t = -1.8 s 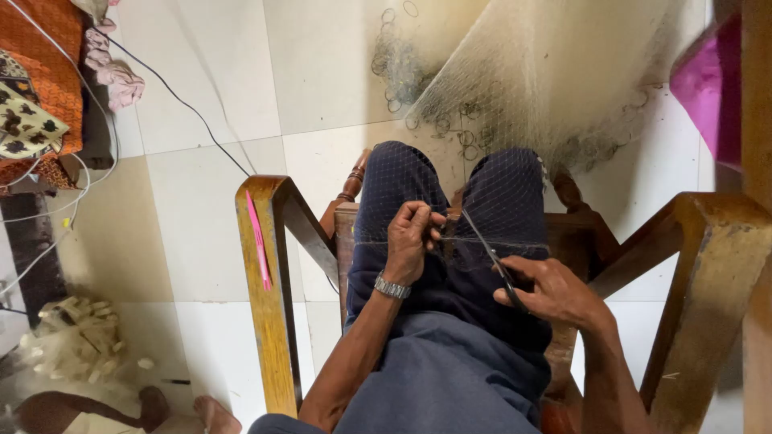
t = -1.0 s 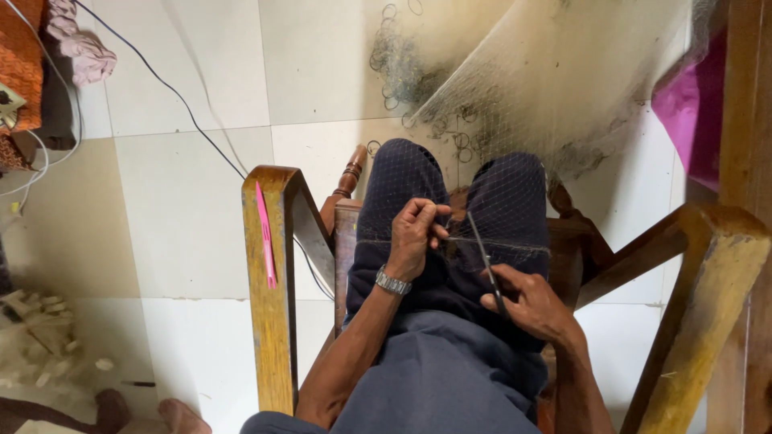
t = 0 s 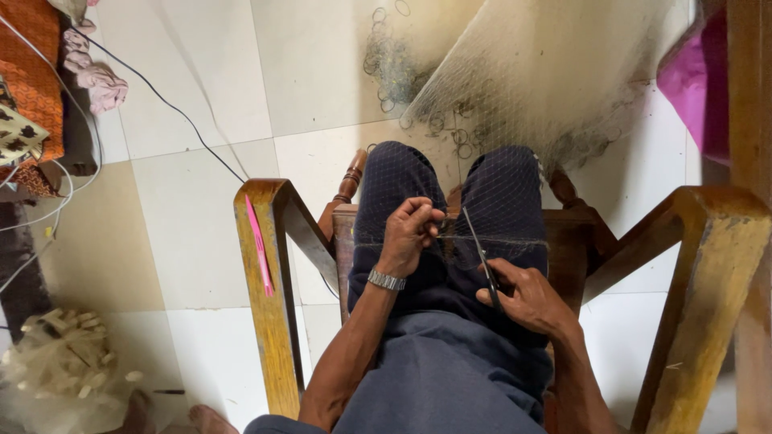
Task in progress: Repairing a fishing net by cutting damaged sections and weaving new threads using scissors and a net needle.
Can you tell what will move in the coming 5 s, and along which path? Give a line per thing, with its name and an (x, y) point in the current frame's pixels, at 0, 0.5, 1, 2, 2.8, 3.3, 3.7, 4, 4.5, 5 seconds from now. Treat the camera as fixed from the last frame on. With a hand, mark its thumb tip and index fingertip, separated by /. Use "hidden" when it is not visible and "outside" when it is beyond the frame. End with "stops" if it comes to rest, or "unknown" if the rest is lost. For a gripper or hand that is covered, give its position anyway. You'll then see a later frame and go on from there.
black-handled metal scissors: (484, 257) (488, 255) (478, 259) (468, 239) (469, 237) (477, 264) (478, 262) (476, 268) (473, 269) (470, 264)
left hand: (429, 206)/(429, 203) (439, 218)/(440, 216) (441, 222)/(442, 221) (442, 225)/(443, 226) (441, 223)/(442, 224) (437, 209)/(439, 214) (433, 203)/(436, 202) (447, 214)/(448, 211) (440, 213)/(441, 216) (437, 211)/(440, 217)
right hand: (476, 295)/(478, 272) (480, 293)/(481, 269) (479, 295)/(480, 272) (481, 263)/(484, 258) (485, 262)/(485, 261) (473, 292)/(462, 276) (475, 290)/(461, 277) (474, 297)/(459, 286) stops

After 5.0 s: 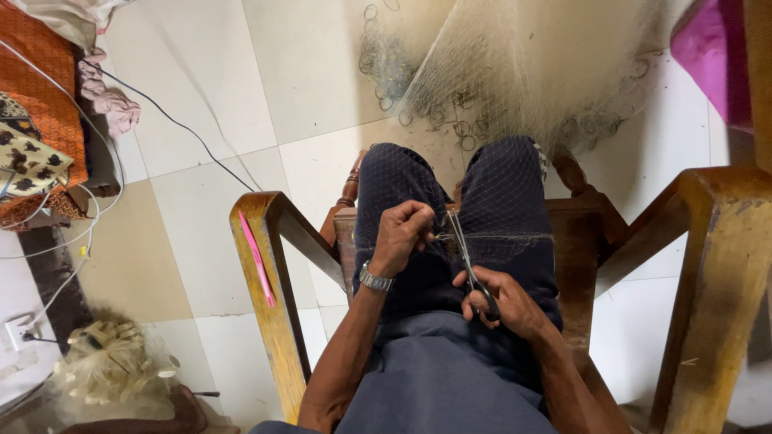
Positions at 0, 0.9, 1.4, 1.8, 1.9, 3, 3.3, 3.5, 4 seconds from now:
black-handled metal scissors: (467, 264) (475, 262) (455, 261) (451, 256) (448, 250) (479, 272) (484, 269) (484, 264) (478, 267)
left hand: (430, 212)/(433, 217) (429, 218)/(432, 223) (426, 218)/(431, 223) (428, 218)/(432, 227) (428, 218)/(431, 227) (423, 194)/(426, 200) (390, 181)/(391, 181) (420, 216)/(425, 199) (427, 199)/(425, 206)
right hand: (467, 295)/(455, 285) (474, 291)/(465, 285) (457, 294)/(449, 290) (450, 286)/(445, 282) (443, 279)/(443, 276) (477, 311)/(465, 288) (484, 306)/(469, 287) (484, 299)/(469, 283) (476, 301)/(464, 286)

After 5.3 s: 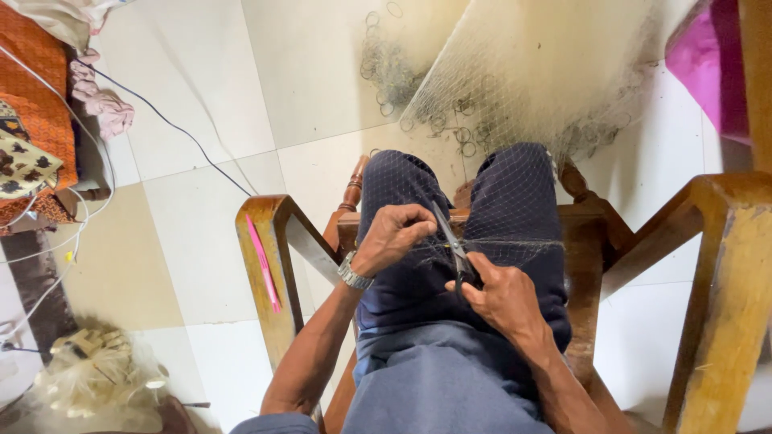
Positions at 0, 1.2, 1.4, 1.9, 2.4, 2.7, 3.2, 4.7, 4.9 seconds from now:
black-handled metal scissors: (458, 252) (454, 271) (452, 264) (464, 273) (469, 263) (469, 258) (465, 247) stops
translucent fishing net: (502, 171) (501, 172) (501, 172) (492, 174) (485, 177) (493, 176) (499, 176) (494, 181) (494, 181)
left hand: (433, 226)/(437, 226) (431, 226)/(434, 226) (429, 227)/(434, 229) (421, 205)/(424, 210) (412, 229)/(420, 204) (420, 226)/(426, 201) (420, 228)/(423, 188) stops
right hand: (456, 286)/(465, 260) (459, 296)/(441, 291) (450, 292)/(441, 285) (459, 307)/(449, 287) (458, 302)/(462, 277) (469, 301)/(483, 263) (477, 285)/(475, 250) (482, 283)/(479, 253) (488, 281)/(481, 254)

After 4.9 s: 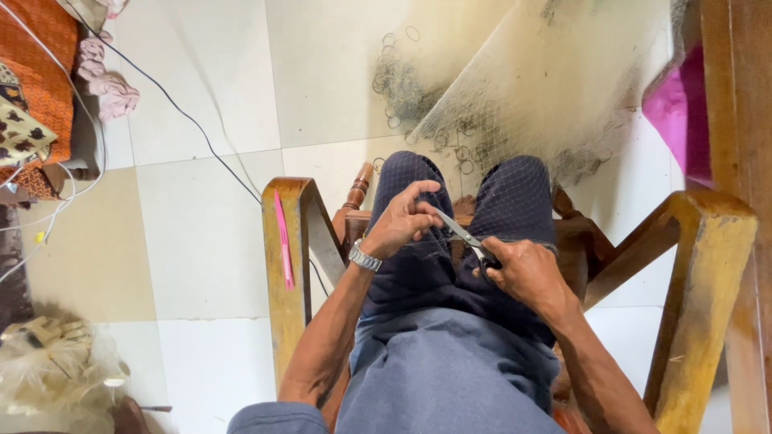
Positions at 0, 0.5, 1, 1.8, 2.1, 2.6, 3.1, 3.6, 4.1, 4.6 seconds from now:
black-handled metal scissors: (474, 244) (473, 247) (470, 246) (473, 246) (473, 249) (461, 256) (460, 259) (460, 255) (464, 262) (458, 258)
left hand: (431, 222)/(438, 188) (433, 221)/(440, 186) (431, 223)/(435, 184) (435, 222)/(439, 184) (434, 220)/(433, 183) (432, 232)/(426, 190) (431, 235)/(423, 189) stops
right hand: (490, 274)/(485, 249) (482, 282)/(486, 256) (481, 278)/(480, 252) (482, 280)/(483, 253) (478, 285)/(482, 257) (452, 289)/(474, 271) (451, 295)/(476, 275) (459, 292)/(475, 267) (458, 300)/(479, 276) (457, 294)/(473, 270)

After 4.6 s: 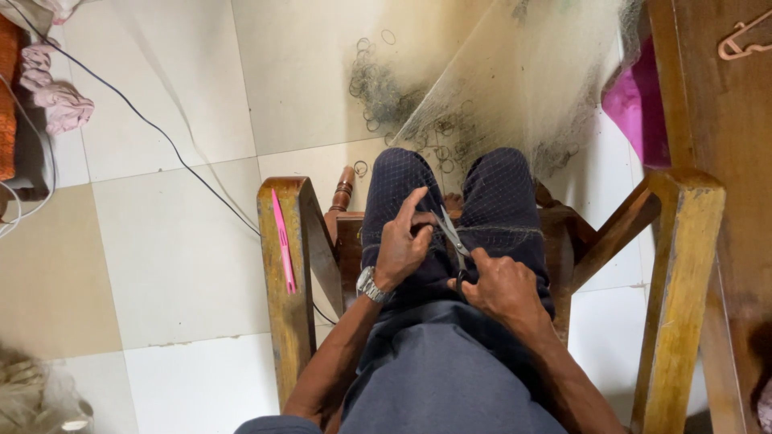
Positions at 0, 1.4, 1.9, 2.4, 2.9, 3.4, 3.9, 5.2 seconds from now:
black-handled metal scissors: (460, 250) (462, 252) (485, 242) (505, 231) (516, 229) (513, 230) (500, 229) (455, 244)
translucent fishing net: (489, 172) (489, 173) (488, 172) (492, 165) (505, 166) (504, 162) (501, 161) (493, 167)
left hand: (429, 231)/(426, 187) (429, 231)/(434, 192) (426, 228)/(427, 192) (417, 189)/(421, 169) (446, 207)/(446, 203) (433, 195)/(434, 197) (434, 196)/(435, 201) (429, 201)/(430, 208)
right hand: (462, 284)/(474, 260) (468, 289)/(475, 263) (466, 280)/(485, 259) (484, 258)/(491, 242) (496, 257)/(497, 240) (494, 257)/(495, 238) (485, 261)/(485, 242) (450, 268)/(445, 263)

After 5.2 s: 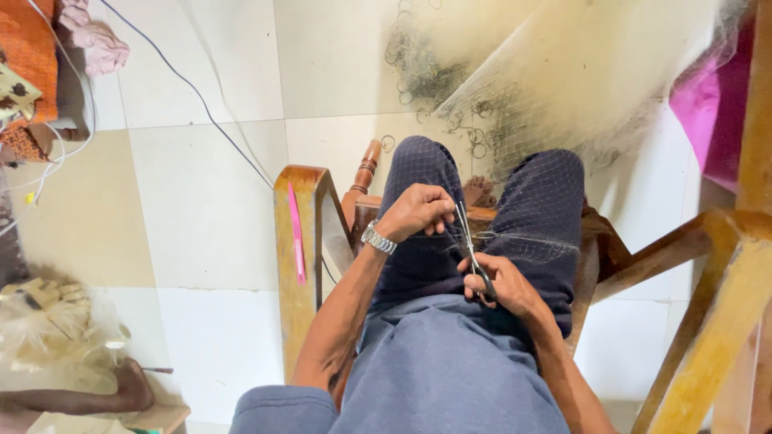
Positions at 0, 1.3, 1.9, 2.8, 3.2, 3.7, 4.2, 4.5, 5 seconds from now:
black-handled metal scissors: (472, 253) (476, 260) (533, 252) (541, 276) (535, 276) (549, 290) (571, 302) (517, 273) (491, 250)
translucent fishing net: (526, 178) (510, 177) (519, 177) (527, 171) (540, 168) (546, 171) (549, 171) (545, 172) (532, 171)
left hand: (451, 205)/(451, 213) (409, 230)/(410, 224) (429, 195)/(424, 187) (425, 205)/(427, 201) (467, 203)/(460, 196) (463, 195)/(460, 197) (468, 205)/(471, 207) (465, 209)/(466, 211) (461, 212)/(461, 211)
right hand: (463, 279)/(459, 270) (475, 281)/(462, 274) (511, 280)/(509, 260) (536, 315)/(555, 269) (542, 313)/(551, 272) (555, 323)/(558, 287) (562, 337)/(552, 302) (513, 307)/(505, 290) (491, 284)/(486, 258)

